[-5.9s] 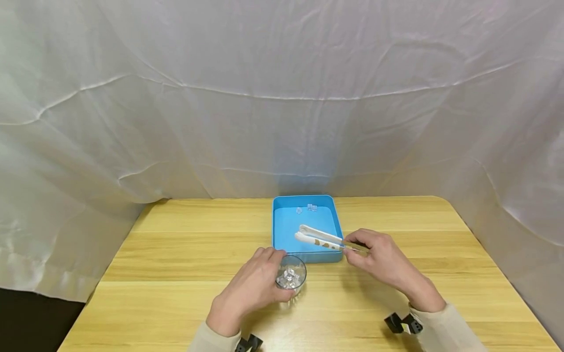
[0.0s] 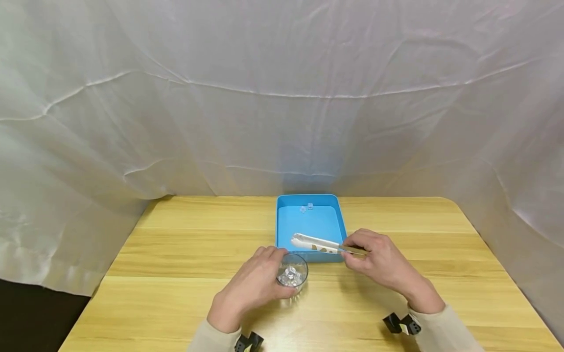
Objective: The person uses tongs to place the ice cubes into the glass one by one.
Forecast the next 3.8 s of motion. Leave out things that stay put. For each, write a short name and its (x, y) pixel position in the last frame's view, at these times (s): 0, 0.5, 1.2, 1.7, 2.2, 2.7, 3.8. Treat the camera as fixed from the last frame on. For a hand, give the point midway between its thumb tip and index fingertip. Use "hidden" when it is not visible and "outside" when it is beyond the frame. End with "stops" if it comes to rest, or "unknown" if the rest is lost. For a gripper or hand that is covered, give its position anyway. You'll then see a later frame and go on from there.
white-tipped metal tongs: (329, 246) (326, 262) (325, 264) (325, 264) (330, 249) (339, 225) hidden
clear ice cube: (295, 239) (292, 261) hidden hidden hidden hidden hidden
right hand: (344, 253) (341, 266) (340, 268) (340, 268) (345, 254) (354, 235) unknown

